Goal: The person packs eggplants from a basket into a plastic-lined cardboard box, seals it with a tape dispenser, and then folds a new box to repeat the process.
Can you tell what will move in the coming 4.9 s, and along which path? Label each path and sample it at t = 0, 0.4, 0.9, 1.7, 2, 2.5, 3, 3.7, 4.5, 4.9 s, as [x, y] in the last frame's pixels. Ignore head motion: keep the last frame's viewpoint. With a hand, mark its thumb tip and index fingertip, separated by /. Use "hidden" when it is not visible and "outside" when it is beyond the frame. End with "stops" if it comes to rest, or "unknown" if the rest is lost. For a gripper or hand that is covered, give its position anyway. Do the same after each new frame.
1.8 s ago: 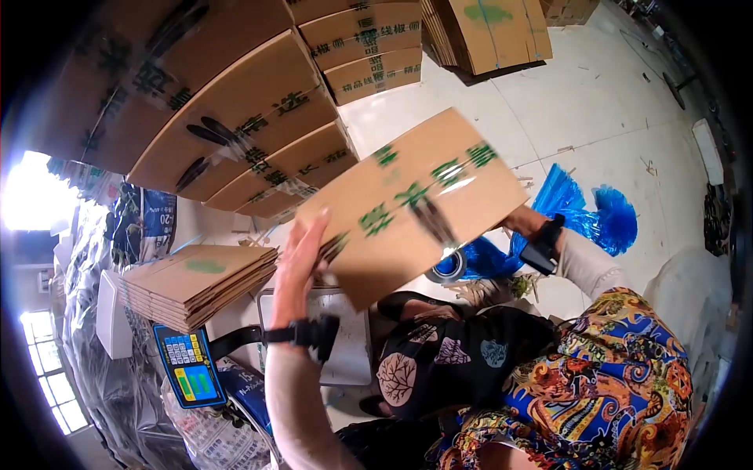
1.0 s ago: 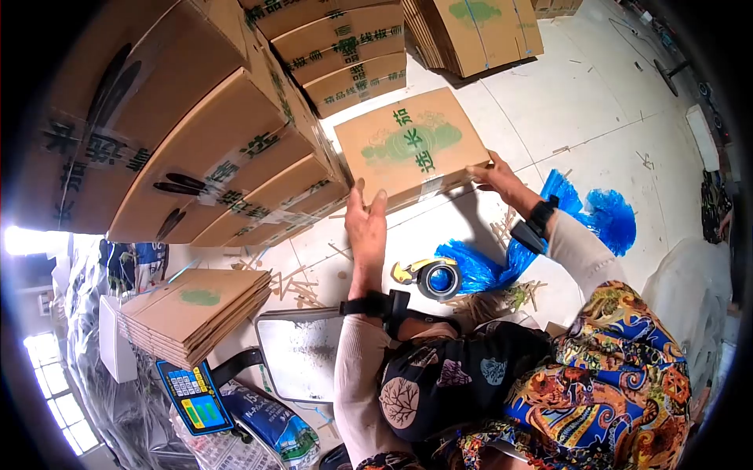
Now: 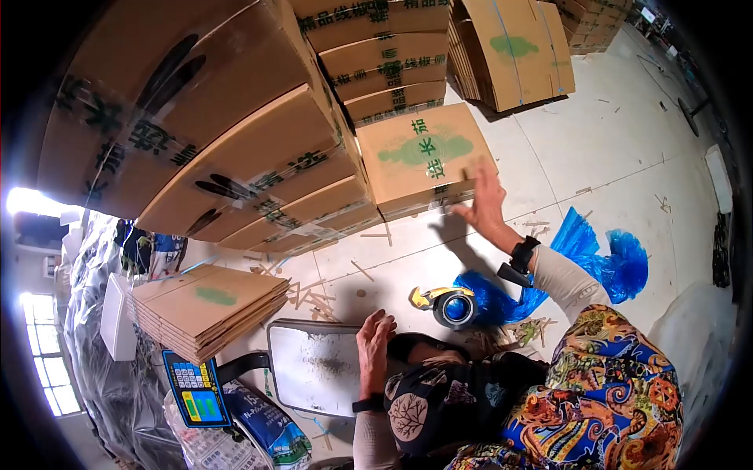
sealed cardboard box with green print: [426, 157] [413, 147] [415, 135] [414, 163] stops
foldable cardboard box: [209, 298] [209, 298] [209, 298] [183, 317] [179, 314] [206, 312] [255, 296] [241, 454] [302, 457] [287, 450]
left hand: [386, 319]/[385, 311] [383, 336]/[385, 330] [368, 347]/[369, 338] outside/[351, 468] outside outside outside outside outside outside
right hand: [453, 210]/[472, 164] [433, 177]/[417, 145] [427, 157]/[416, 134] [181, 342]/[190, 323] [183, 321]/[185, 308] [224, 301]/[204, 296] [279, 292]/[275, 281] outside outside/[313, 464] [236, 445]/[238, 421]

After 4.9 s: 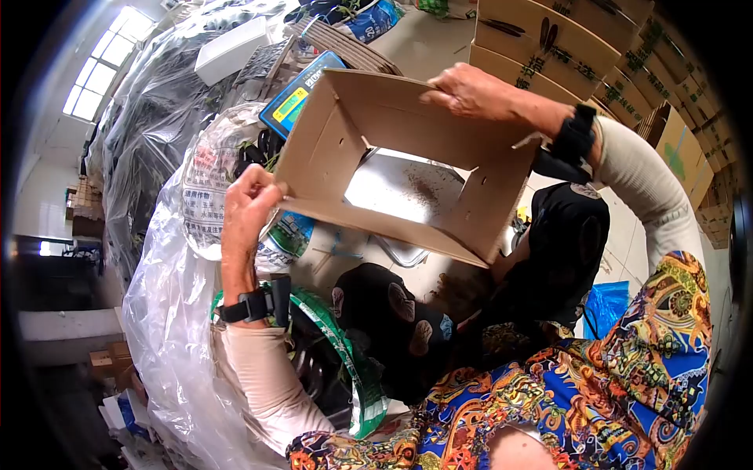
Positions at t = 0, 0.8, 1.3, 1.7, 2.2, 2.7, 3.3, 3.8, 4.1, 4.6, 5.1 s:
foldable cardboard box: [406, 164] [395, 162] [431, 179] [427, 178] [428, 183] [429, 178] [430, 174] [432, 171] [436, 173] [440, 170] [445, 175]
left hand: [284, 186]/[279, 191] [664, 253]/[680, 240] [706, 338]/[706, 336] [696, 327]/[689, 313] [694, 358]/[698, 341] [691, 354]/[704, 339] [683, 331]/[683, 319] [259, 142]/[264, 139] [359, 158]/[352, 142] [390, 174]/[395, 158] [393, 172]/[398, 159]
right hand: [422, 99]/[430, 99] [410, 117]/[414, 113] [410, 115]/[414, 113] [401, 115]/[409, 111] [399, 114]/[407, 111] [397, 115]/[401, 112] [394, 116]/[403, 109] [398, 115]/[407, 109] [399, 114]/[401, 111] [452, 73]/[438, 60] [452, 156]/[437, 136]

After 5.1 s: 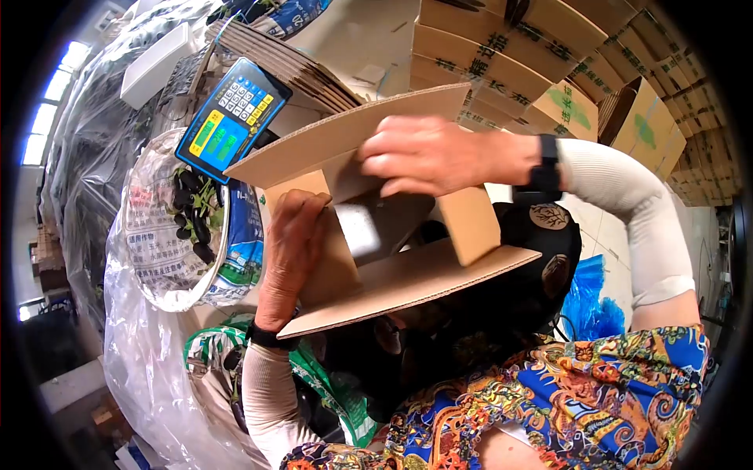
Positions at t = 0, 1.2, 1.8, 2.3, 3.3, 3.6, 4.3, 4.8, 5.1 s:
foldable cardboard box: [386, 217] [372, 219] [380, 206] [380, 205] [363, 203] [353, 204] [351, 206] [359, 189] [362, 195]
yellow tape dispenser: hidden hidden hidden hidden [525, 216] [499, 230] [526, 178] [549, 159] [527, 141]
left hand: [322, 214]/[326, 198] [245, 225]/[241, 211] [284, 192]/[269, 174] [268, 187]/[276, 169] [268, 184]/[264, 179] [256, 188]/[255, 181] [254, 182]/[253, 179] [268, 170]/[264, 166] [263, 173]/[263, 168]
right hand: [391, 194]/[369, 168] [415, 219]/[380, 168] [441, 172]/[398, 107] [447, 192]/[416, 105] [486, 137]/[471, 128] [508, 234]/[513, 214] [524, 189]/[529, 179] [545, 160]/[538, 156] [520, 142]/[529, 148]

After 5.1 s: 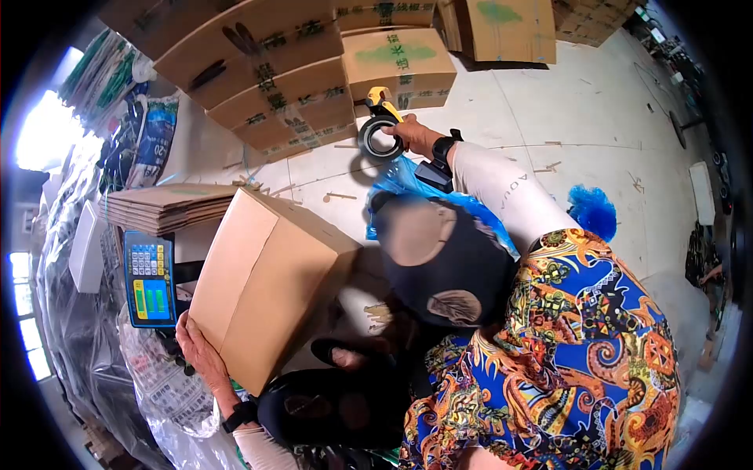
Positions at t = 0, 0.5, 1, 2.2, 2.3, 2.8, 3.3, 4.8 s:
foldable cardboard box: [268, 282] [268, 299] [283, 266] [307, 249] stops
yellow tape dispenser: [381, 126] [383, 135] [246, 188] [189, 353] [189, 352] [191, 341] [191, 337] [199, 359]
left hand: [188, 320]/[188, 313] [181, 331]/[182, 324] [199, 312]/[196, 303] [185, 351]/[194, 334] [191, 346]/[204, 325] [195, 341]/[206, 321] [205, 322]/[217, 303] [211, 387]/[216, 384]
right hand: [380, 128]/[398, 123] [388, 140]/[395, 126] [289, 131]/[280, 115] [239, 329]/[203, 286] [239, 327]/[203, 288] [241, 324]/[206, 280] [237, 322]/[206, 273] [251, 343]/[204, 302]

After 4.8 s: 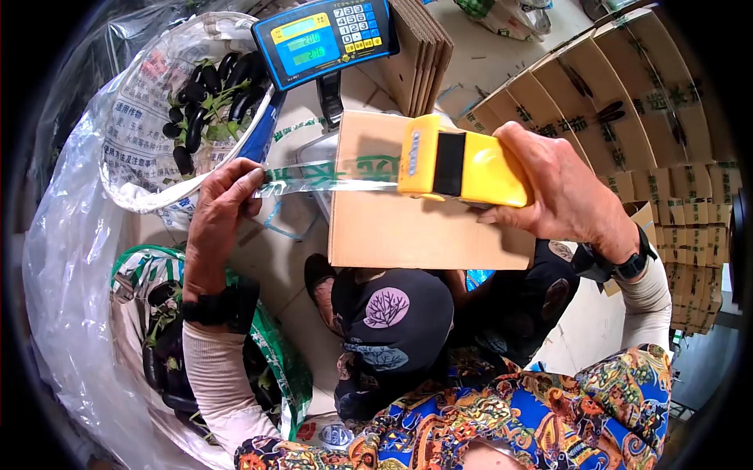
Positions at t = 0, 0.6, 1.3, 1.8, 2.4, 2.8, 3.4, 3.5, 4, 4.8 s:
yellow tape dispenser: [461, 166] [444, 174] [426, 167] [420, 167] [416, 170] [428, 169] [432, 165] [450, 173] [547, 215] [519, 238]
left hand: [258, 171]/[265, 177] [263, 173]/[267, 176] [263, 180]/[269, 182] [311, 192]/[314, 196] [326, 209]/[323, 209] [342, 173]/[340, 156] [364, 136]/[351, 102] [359, 136]/[349, 107] [355, 127]/[346, 99] [361, 127]/[352, 98]
right hand: [485, 226]/[501, 150] [479, 210]/[485, 151] [459, 210]/[466, 144] [454, 205]/[457, 146] [443, 208]/[452, 150] [449, 203]/[457, 147] [472, 195]/[480, 142] [488, 200]/[496, 150] [558, 246]/[569, 209] [525, 257]/[534, 233]

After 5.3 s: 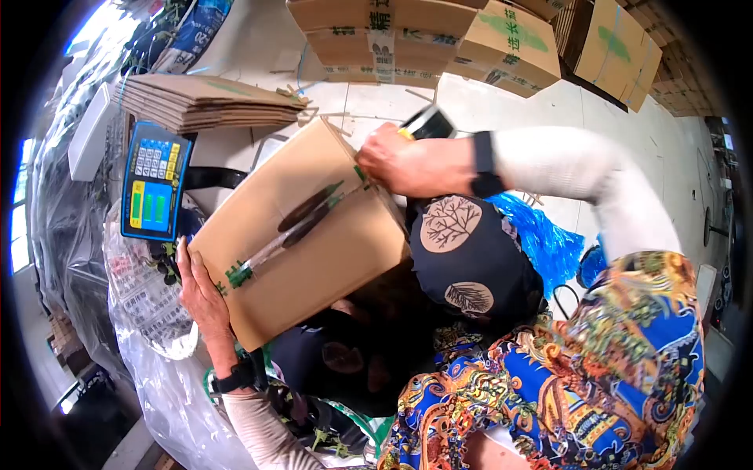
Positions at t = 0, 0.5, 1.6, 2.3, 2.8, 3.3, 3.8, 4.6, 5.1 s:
foldable cardboard box: [299, 235] [307, 224] [282, 252] [252, 276] [278, 252] [286, 238] [301, 243] [298, 237] [298, 237]
yellow tape dispenser: [426, 125] [454, 127] [424, 130] stops
blue plastic liner bag: [541, 237] [541, 237] [541, 237] [541, 237] [541, 237] [541, 237] [541, 237] [541, 237] [499, 196]
left hand: [193, 254]/[182, 236] [190, 257]/[183, 242] [185, 314]/[196, 297] [237, 262]/[229, 244] [247, 271]/[250, 253] [269, 251]/[243, 252] [264, 251]/[270, 245] [230, 292]/[225, 281] [217, 306]/[205, 283]
right hand: [399, 168]/[382, 158] [444, 123]/[448, 107] [325, 121]/[325, 133] [329, 324]/[305, 312] [298, 159]/[304, 158] [315, 172]/[326, 136] [319, 174]/[320, 163] [482, 175]/[490, 171] [473, 170]/[474, 168]

